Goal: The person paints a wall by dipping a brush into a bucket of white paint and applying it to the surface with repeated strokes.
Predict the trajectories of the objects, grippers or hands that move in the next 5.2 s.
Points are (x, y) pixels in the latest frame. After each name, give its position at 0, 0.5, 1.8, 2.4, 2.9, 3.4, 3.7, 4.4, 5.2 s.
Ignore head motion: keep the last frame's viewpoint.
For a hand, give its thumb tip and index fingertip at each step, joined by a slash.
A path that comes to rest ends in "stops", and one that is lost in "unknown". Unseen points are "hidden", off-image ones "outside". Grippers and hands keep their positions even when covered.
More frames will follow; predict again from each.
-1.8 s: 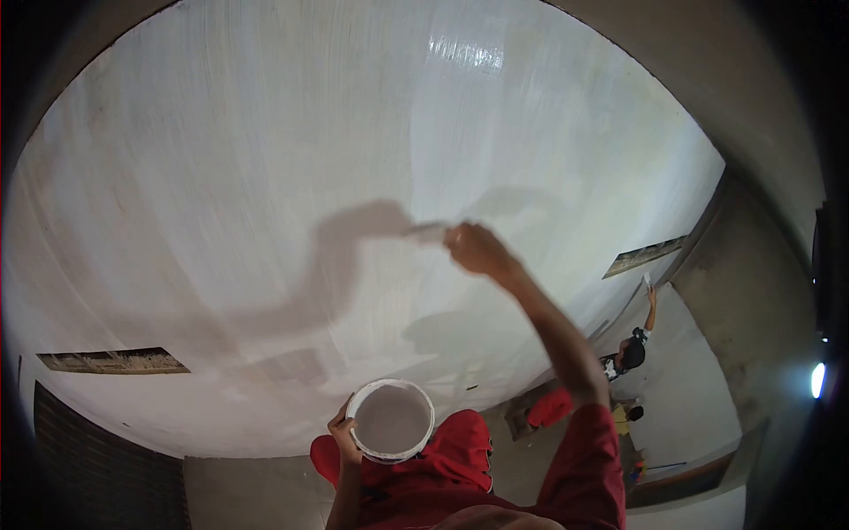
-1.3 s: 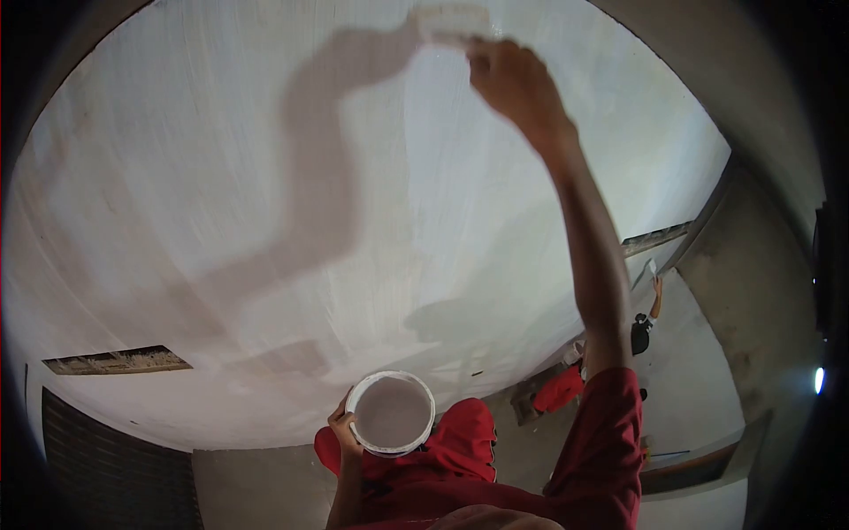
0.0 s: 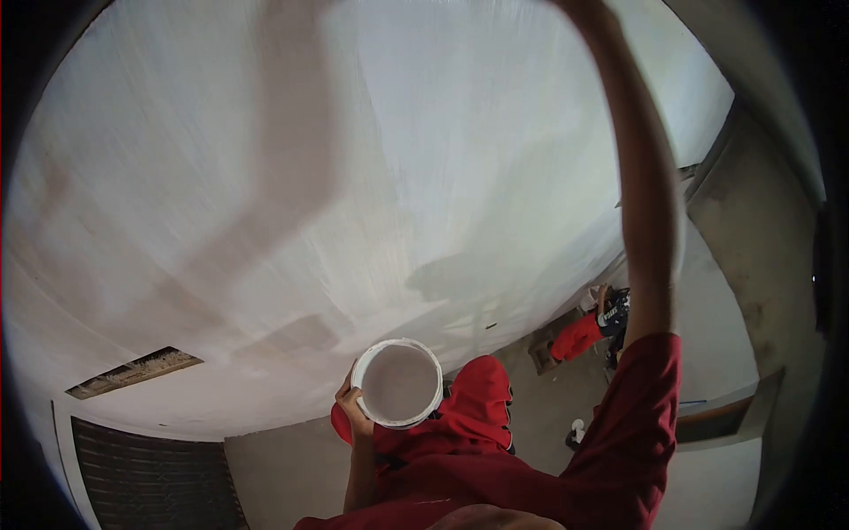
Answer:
wide paintbrush: hidden (451, 247) (402, 262) (396, 124) (431, 289) (454, 205) (446, 276) (440, 259) hidden
right hand: outside (465, 252)/(464, 252) (412, 285)/(409, 271) (412, 146)/(410, 130) (440, 309)/(438, 293) (459, 231)/(455, 231) (448, 294)/(450, 297) (452, 284)/(456, 295) (395, 373)/(399, 372)

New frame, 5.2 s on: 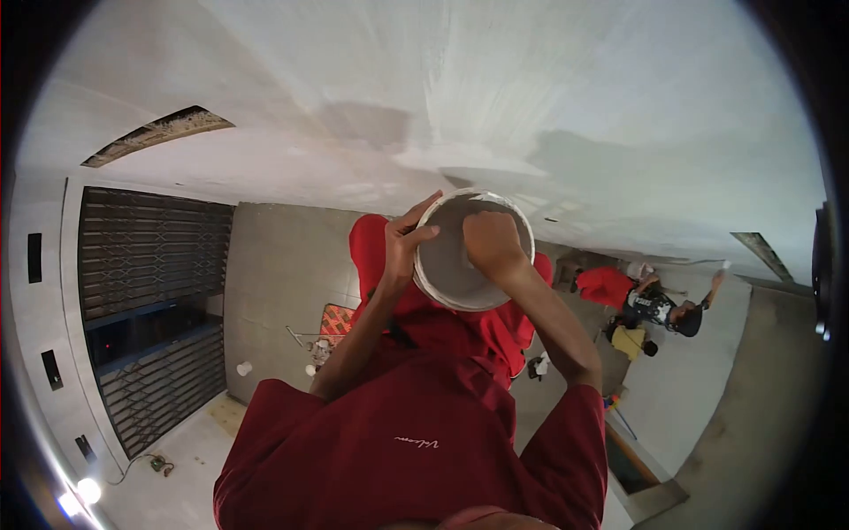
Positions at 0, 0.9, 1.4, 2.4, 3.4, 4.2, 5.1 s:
wide paintbrush: hidden (503, 261) (570, 175) (585, 144) (593, 139) (593, 151) (556, 172)
left hand: (435, 233)/(441, 201) (421, 237)/(433, 195) (415, 233)/(424, 192) (414, 234)/(423, 193) (410, 237)/(425, 203) (414, 238)/(429, 201) (437, 224)/(442, 190)
right hand: (473, 238)/(477, 238) (515, 292)/(520, 281) (566, 208)/(560, 214) (578, 167)/(570, 185) (586, 160)/(573, 173) (589, 167)/(578, 181) (551, 181)/(544, 195)

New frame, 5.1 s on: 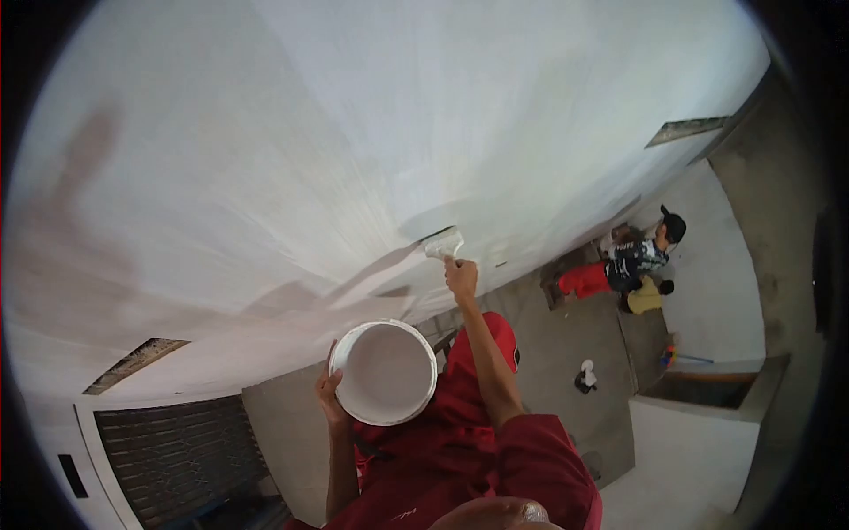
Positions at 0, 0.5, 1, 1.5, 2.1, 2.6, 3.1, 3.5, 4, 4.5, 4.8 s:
wide paintbrush: (444, 245) (423, 78) (411, 208) (435, 233) outside (421, 250) (370, 181) (373, 171) (414, 275) (372, 172) (380, 183)
right hand: (445, 256)/(448, 271) (461, 115)/(457, 141) (416, 234)/(414, 246) (435, 248)/(435, 260) (463, 17)/(446, 55) (426, 268)/(425, 280) (385, 205)/(392, 230) (384, 205)/(385, 224) (415, 284)/(418, 298) (399, 206)/(398, 227) (395, 213)/(396, 230)

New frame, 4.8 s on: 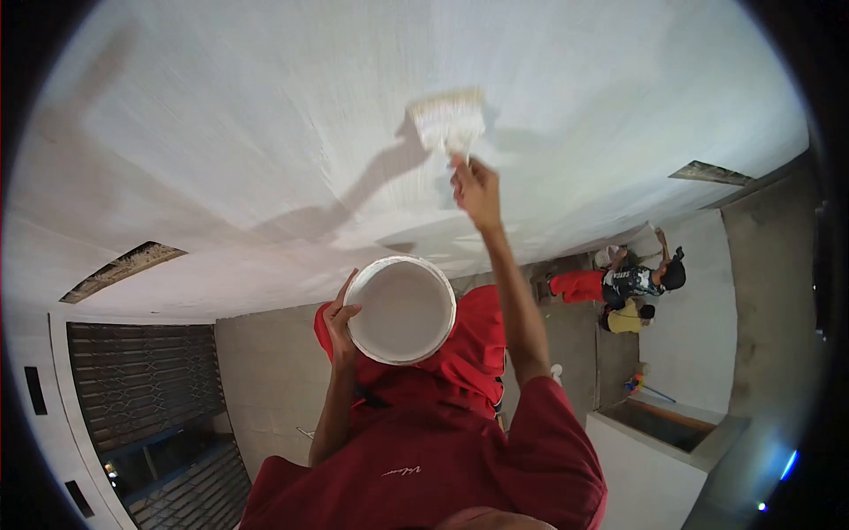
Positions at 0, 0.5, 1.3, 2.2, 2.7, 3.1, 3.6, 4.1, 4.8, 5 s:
wide paintbrush: (450, 125) (428, 214) (432, 160) (486, 122) hidden hidden outside hidden hidden hidden
right hand: (458, 155)/(451, 172) (430, 226)/(428, 239) (438, 194)/(440, 202) (499, 172)/(481, 167) unknown

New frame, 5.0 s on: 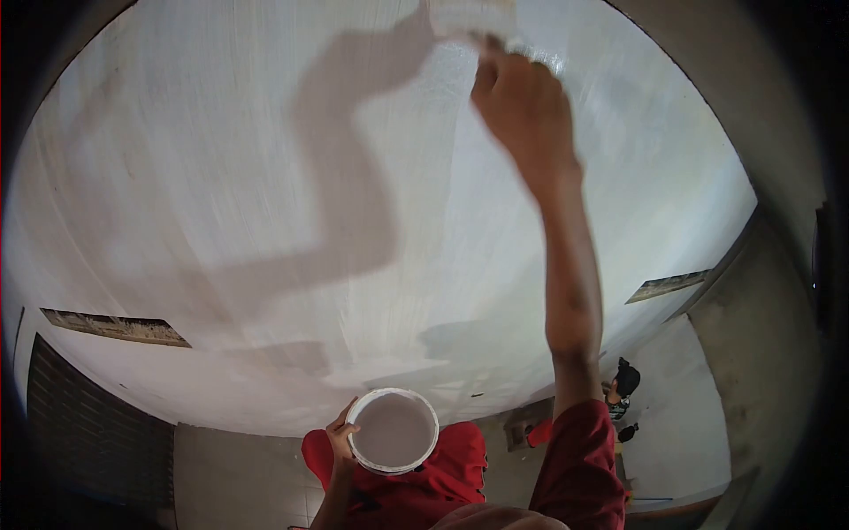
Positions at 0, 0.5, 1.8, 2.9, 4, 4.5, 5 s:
wide paintbrush: (475, 23) (424, 303) (494, 225) (454, 322) (420, 301) (402, 429) (388, 437)
right hand: (495, 70)/(496, 57) (435, 325)/(433, 315) (515, 242)/(516, 227) (464, 350)/(464, 331) (431, 332)/(430, 308) (427, 435)/(431, 426) (396, 432)/(396, 428)

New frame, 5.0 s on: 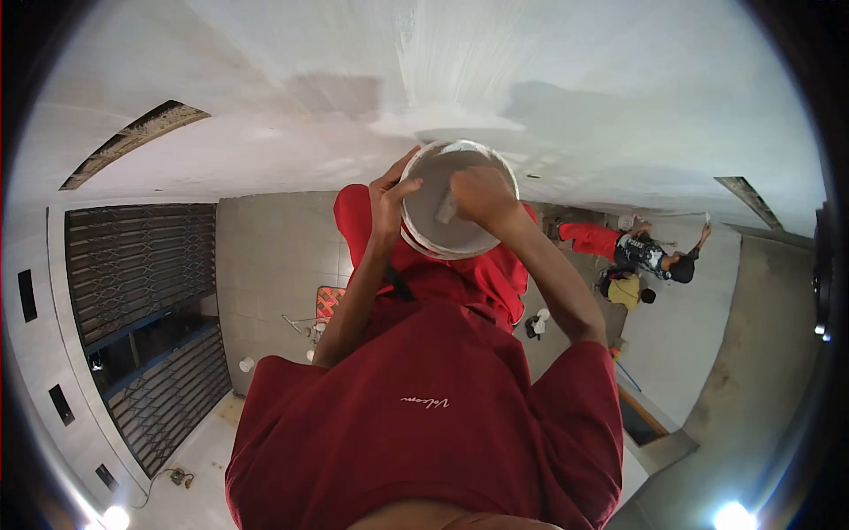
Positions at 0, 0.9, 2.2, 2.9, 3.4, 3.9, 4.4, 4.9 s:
wide paintbrush: (450, 207) (480, 228) hidden hidden hidden outside hidden hidden
right hand: (462, 202)/(463, 196) (498, 267)/(513, 253) unknown

